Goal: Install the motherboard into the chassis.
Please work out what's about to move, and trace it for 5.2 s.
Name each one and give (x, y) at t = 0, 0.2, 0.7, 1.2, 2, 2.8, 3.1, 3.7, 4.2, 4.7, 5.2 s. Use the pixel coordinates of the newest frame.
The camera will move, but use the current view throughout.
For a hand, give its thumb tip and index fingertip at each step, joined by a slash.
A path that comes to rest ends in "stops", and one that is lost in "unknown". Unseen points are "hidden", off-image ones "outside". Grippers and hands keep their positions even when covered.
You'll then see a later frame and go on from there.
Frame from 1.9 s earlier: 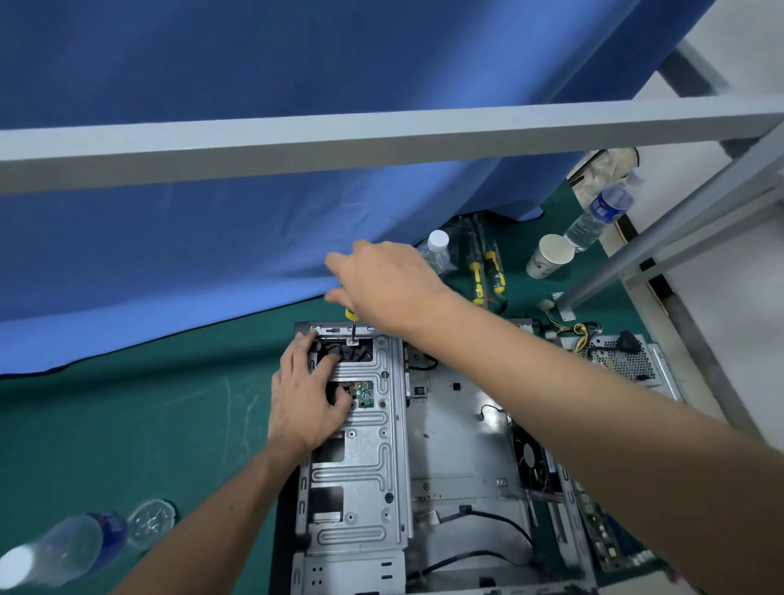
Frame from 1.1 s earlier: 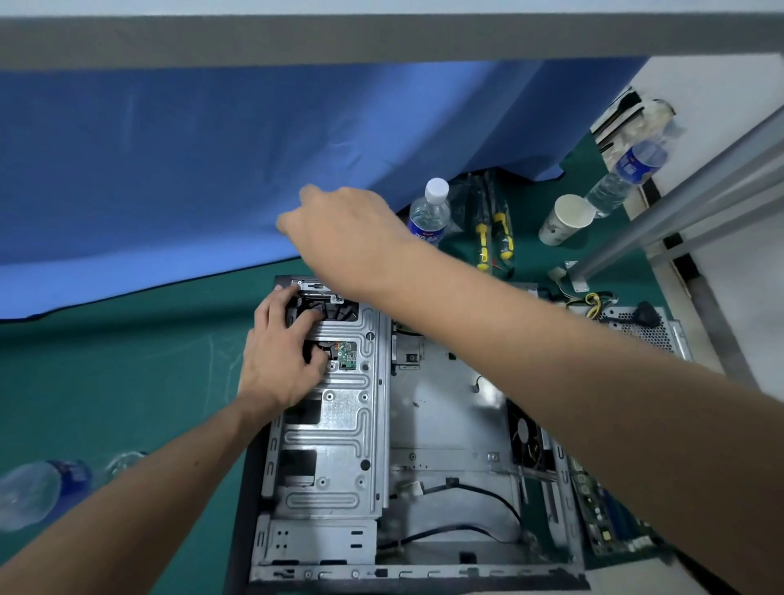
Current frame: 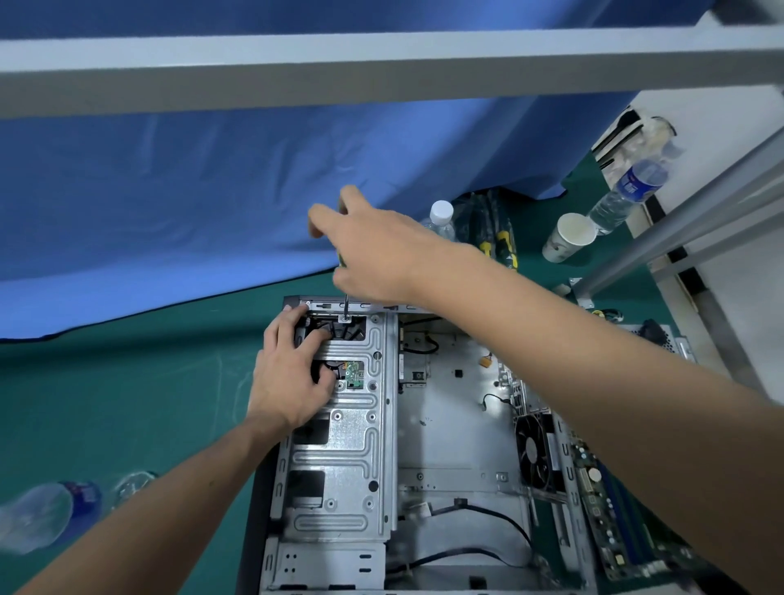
green and yellow screwdriver: (344, 272) (346, 282) (350, 288) (359, 282) (339, 300) (375, 261) (400, 381) (341, 450) (333, 447) (339, 462) (339, 462)
left hand: (324, 367)/(326, 337) (324, 367)/(326, 336) (324, 368)/(325, 336) (324, 368)/(325, 335) (324, 367)/(326, 337) (324, 367)/(324, 334) (324, 370)/(324, 333) (358, 446)/(335, 478) (367, 449)/(335, 430) (413, 499)/(399, 428) (623, 558)/(624, 472)
right hand: (341, 258)/(327, 243) (328, 246)/(354, 240) (321, 246)/(355, 246) (342, 251)/(355, 243) (320, 242)/(329, 234) (384, 258)/(417, 250) (434, 410)/(418, 411) (361, 518)/(366, 496) (501, 584)/(495, 557) (547, 546)/(545, 483) (720, 554)/(703, 464)

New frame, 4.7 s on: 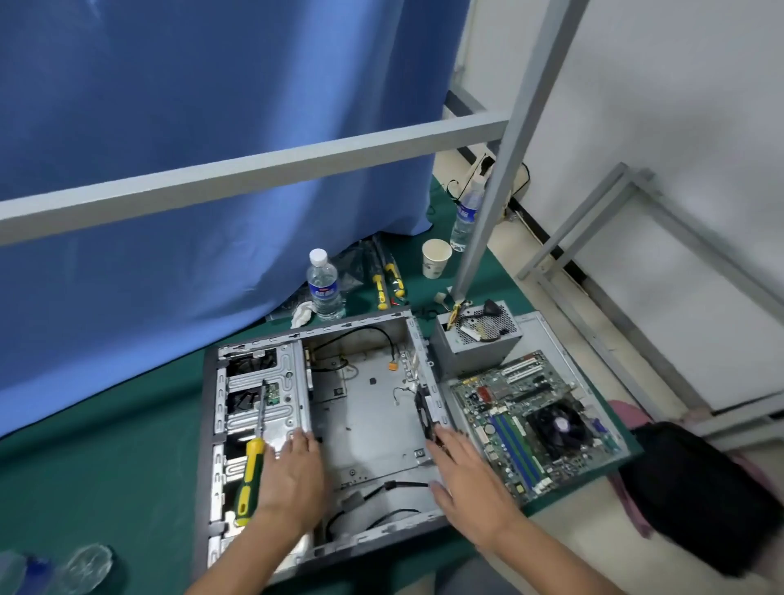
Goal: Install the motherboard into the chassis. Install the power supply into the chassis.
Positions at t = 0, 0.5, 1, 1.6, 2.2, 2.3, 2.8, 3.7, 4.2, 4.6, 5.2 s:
green motherboard with CPU fan: (534, 424) (534, 424) (539, 418) (567, 423) (507, 414) (484, 407) (387, 405) (356, 362) (364, 340) (349, 348) (352, 363)
left hand: (326, 471)/(308, 421) (495, 471)/(486, 409) (490, 460)/(475, 424) (518, 400)/(488, 406) (452, 400)/(437, 402) (417, 397)/(389, 394) (328, 407)/(303, 399) (300, 388)/(284, 377) (301, 343)/(306, 350) (292, 375)/(284, 375) (304, 387)/(291, 381)
right hand: (430, 474)/(423, 430) (573, 452)/(548, 391) (574, 444)/(528, 403) (614, 451)/(557, 384) (531, 451)/(489, 358) (500, 448)/(457, 357) (402, 442)/(367, 362) (371, 394)/(342, 331) (367, 343)/(358, 289) (350, 379)/(329, 314) (363, 394)/(344, 336)

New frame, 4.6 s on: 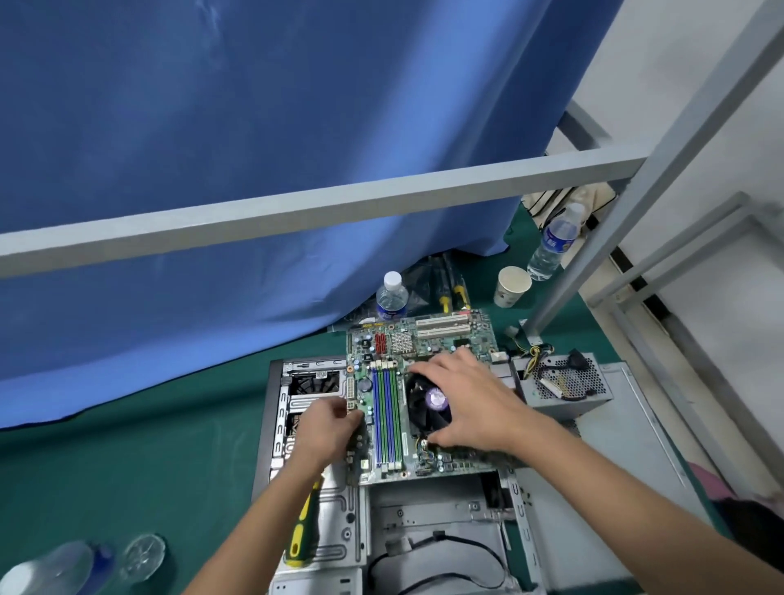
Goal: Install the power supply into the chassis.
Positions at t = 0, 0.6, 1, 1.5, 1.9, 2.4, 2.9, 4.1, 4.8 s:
green motherboard with CPU fan: (424, 395) (424, 411) (427, 413) (428, 415) (427, 423) (427, 423) (439, 435) (422, 405) (445, 470)
black cable with white connector: (481, 546) (481, 546) (444, 546) (435, 543) (436, 555) (403, 491) outside (286, 585) (317, 589)
left hand: (358, 410)/(348, 405) (368, 423)/(355, 412) (359, 491)/(362, 437) (369, 520)/(380, 476) (462, 558)/(457, 577) (409, 477)/(409, 513) (490, 513)/(483, 457) (316, 460)/(322, 456) (343, 472)/(348, 479)
right hand: (424, 434)/(408, 356) (433, 449)/(419, 379) (461, 544)/(455, 551) (443, 559)/(447, 562) (466, 553)/(458, 551) (541, 461)/(498, 435) (523, 476)/(489, 453) (438, 452)/(417, 375) (457, 531)/(439, 436)

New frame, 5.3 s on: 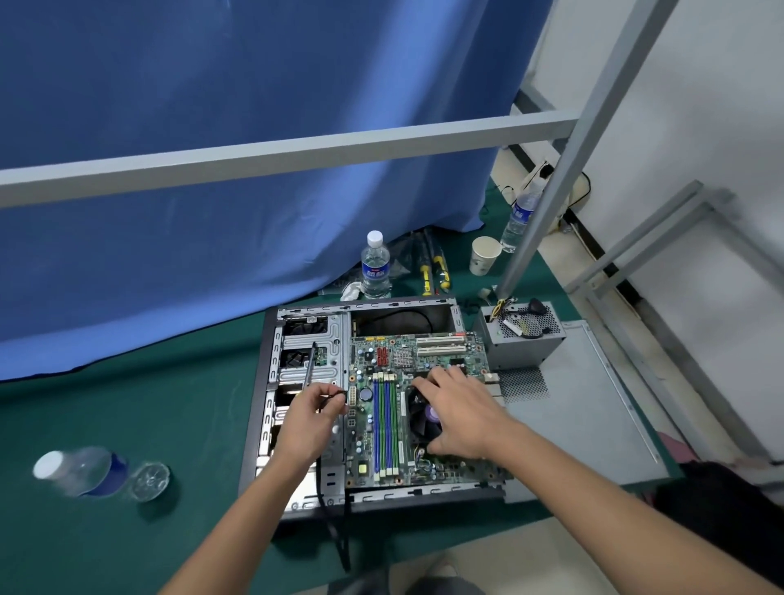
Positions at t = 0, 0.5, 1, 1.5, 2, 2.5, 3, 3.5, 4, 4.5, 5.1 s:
black cable with white connector: (320, 488) (320, 465) (314, 448) (326, 433) (333, 419) (319, 417) (323, 412) (323, 410) (319, 407) (314, 404) (309, 417)
left hand: (338, 394)/(343, 396) (344, 375)/(346, 378) (335, 364)/(336, 365) (346, 347)/(348, 348) (345, 330)/(347, 329) (339, 333)/(343, 333) (345, 332)/(349, 323) (334, 331)/(340, 324) (344, 322)/(348, 308) (343, 315)/(347, 302) (335, 324)/(339, 314)
right hand: (424, 445)/(412, 371) (397, 408)/(410, 362) (387, 389)/(418, 357) (391, 414)/(415, 388) (384, 361)/(402, 326) (393, 361)/(402, 334) stops

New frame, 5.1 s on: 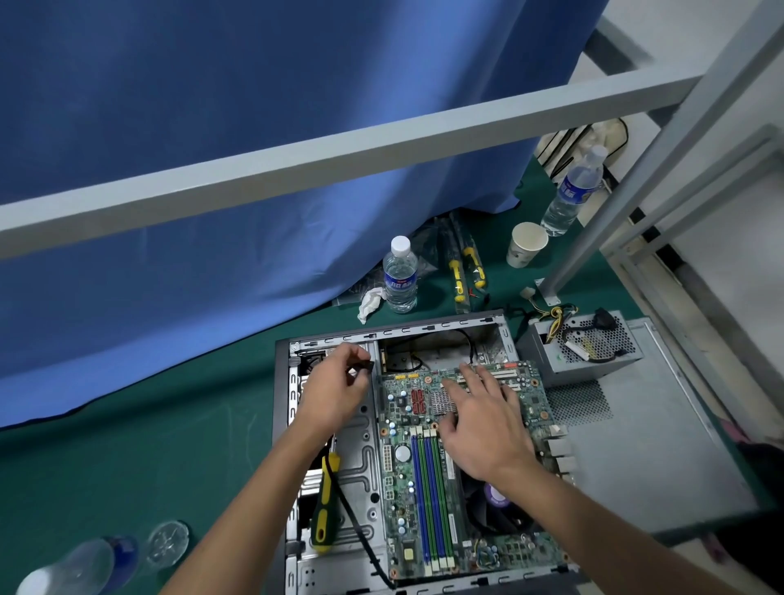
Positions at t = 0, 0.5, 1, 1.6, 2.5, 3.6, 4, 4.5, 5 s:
left hand: (362, 369)/(366, 356) (367, 369)/(368, 360) (376, 388)/(370, 388) (378, 374)/(380, 369) (388, 369)/(393, 363) stops

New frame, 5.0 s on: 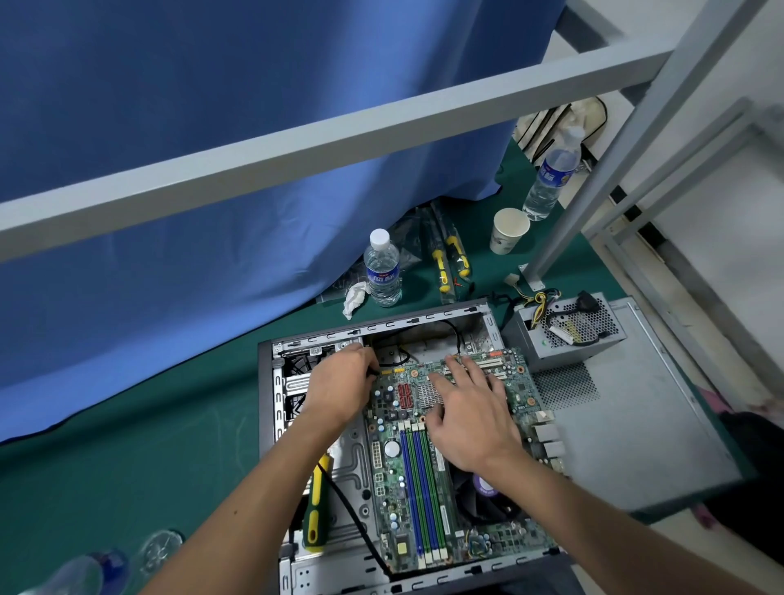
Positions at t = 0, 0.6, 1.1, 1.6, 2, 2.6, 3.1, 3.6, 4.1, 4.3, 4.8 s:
black cable with white connector: (343, 499) (351, 490) (347, 497) (349, 498) (349, 499) (355, 499) (354, 498) (356, 499) (362, 492) (368, 478) (369, 496)
left hand: (371, 368)/(375, 362) (373, 371)/(377, 365) (372, 372)/(373, 364) (374, 370)/(378, 362) (379, 371)/(383, 364) (376, 372)/(379, 365) (375, 372)/(377, 365) (373, 369)/(378, 363) (376, 364)/(373, 361) (374, 366)/(373, 366) (374, 390)/(359, 377)

